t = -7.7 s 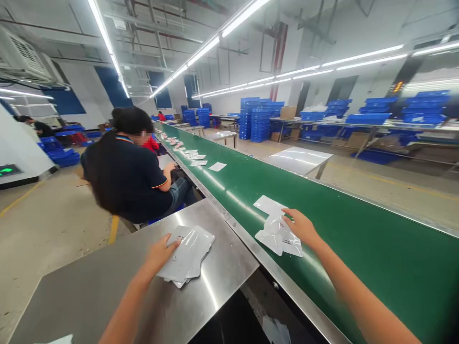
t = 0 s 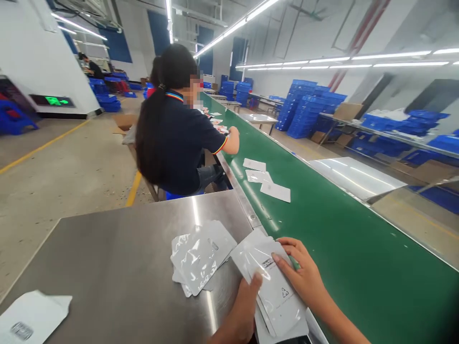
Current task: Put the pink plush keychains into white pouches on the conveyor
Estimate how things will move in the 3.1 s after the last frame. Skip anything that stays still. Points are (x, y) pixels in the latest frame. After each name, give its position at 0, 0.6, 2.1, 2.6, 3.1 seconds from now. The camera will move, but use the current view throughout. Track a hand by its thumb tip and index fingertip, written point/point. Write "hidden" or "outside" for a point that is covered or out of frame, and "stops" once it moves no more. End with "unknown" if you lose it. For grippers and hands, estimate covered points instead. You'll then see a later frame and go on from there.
bunch of white pouches: (269, 284) (257, 273) hidden hidden (259, 263)
white pouch: (275, 192) (280, 197) (283, 208) (278, 195) (299, 213)
white pouch: (259, 177) (259, 177) (272, 194) hidden hidden
white pouch: (255, 164) (255, 164) (255, 164) (275, 177) hidden
left hand: (262, 270)/(264, 263) (250, 260)/(247, 258) unknown
right hand: (276, 255)/(274, 251) (276, 207)/(277, 202) (276, 199)/(280, 196) (273, 189)/(275, 184) (306, 203)/(302, 202)

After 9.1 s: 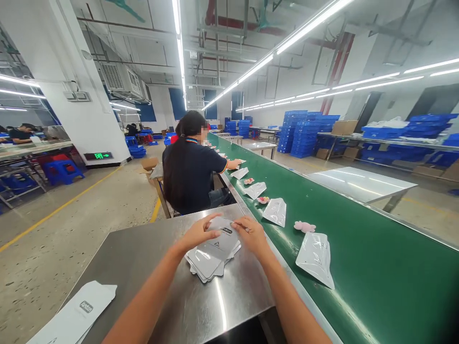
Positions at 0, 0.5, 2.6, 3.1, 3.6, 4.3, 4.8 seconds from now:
white pouch: (219, 240) (291, 279) outside stops
pink plush keychain: (305, 226) (318, 237) hidden hidden hidden hidden hidden
white pouch: hidden hidden (211, 251) (239, 269) (241, 268) (290, 303) (325, 327)
pink plush keychain: (263, 200) (263, 200) (263, 200) (263, 200) (263, 200) (263, 200) (333, 294)
left hand: (221, 232)/(224, 218) (269, 256)/(272, 256) (212, 230)/(210, 228) (252, 255)/(244, 236) (250, 266)/(247, 244) (301, 309)/(295, 306) outside/(322, 328)
right hand: (234, 224)/(231, 226) (317, 225)/(319, 226) unknown

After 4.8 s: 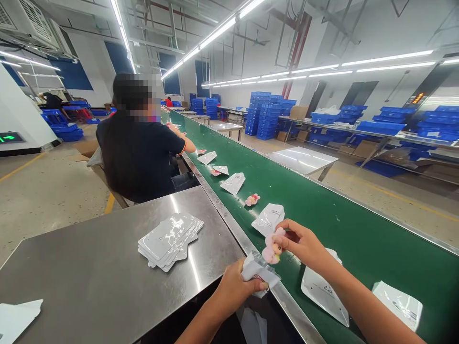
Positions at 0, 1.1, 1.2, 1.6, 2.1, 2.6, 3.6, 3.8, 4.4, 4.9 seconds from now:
white pouch: (260, 272) (325, 277) (325, 277) (325, 277) (325, 277) (325, 277) hidden hidden hidden hidden
white pouch: hidden (170, 237) (170, 237) (217, 253) (247, 275) (268, 275) (318, 255) stops
pink plush keychain: (252, 200) (252, 200) (252, 200) (252, 200) (252, 200) (277, 245) hidden hidden hidden hidden
white pouch: (222, 169) (222, 169) (222, 169) (222, 169) (222, 169) (222, 169) (222, 169) (248, 199) (231, 246) (227, 261)
pink plush keychain: (215, 173) (215, 173) (215, 173) (215, 173) (215, 173) (215, 173) (215, 173) (215, 173) (215, 173) (251, 222)
left hand: (268, 286)/(261, 273) (167, 222)/(164, 221) (164, 220)/(164, 220) (207, 246)/(203, 237) (250, 263)/(255, 264) (277, 282)/(271, 273) (261, 268)/(260, 247) (253, 258)/(255, 247) (234, 227)/(243, 232) (247, 255)/(244, 251)

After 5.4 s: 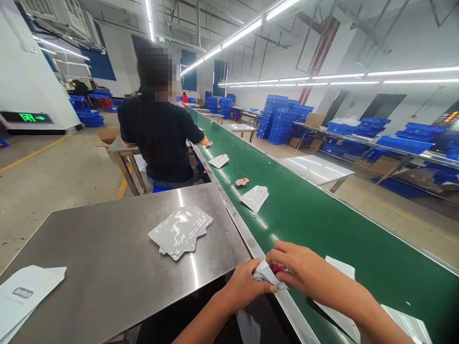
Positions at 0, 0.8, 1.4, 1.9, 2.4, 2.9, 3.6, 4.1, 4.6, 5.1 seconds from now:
white pouch: (267, 274) (303, 267) (303, 267) (303, 267) (303, 267) hidden hidden hidden hidden hidden
white pouch: hidden (181, 228) (184, 223) (222, 252) (228, 250) (239, 258) (273, 229) (273, 229) hidden hidden
pink plush keychain: (242, 182) (242, 182) (242, 182) (242, 182) (239, 203) (227, 253) hidden hidden hidden hidden
white pouch: hidden hidden hidden hidden hidden hidden (184, 227) (193, 227) (186, 222) hidden
pink plush keychain: hidden (198, 149) (198, 149) (198, 149) (198, 149) (198, 149) (198, 149) (198, 149) (198, 149) (194, 126)
left hand: (275, 288)/(270, 276) (182, 214)/(172, 210) (184, 212)/(183, 212) (224, 242)/(230, 245) (239, 250)/(235, 248) (253, 262)/(252, 254) (176, 216)/(173, 216) (191, 214)/(189, 203) (191, 222)/(195, 224) unknown
right hand: (279, 264)/(277, 268) (310, 231)/(314, 229) (232, 219)/(230, 205) (244, 207)/(244, 210) (249, 197)/(252, 203) (247, 253)/(246, 258) (284, 205)/(289, 203) (199, 209)/(199, 210) unknown

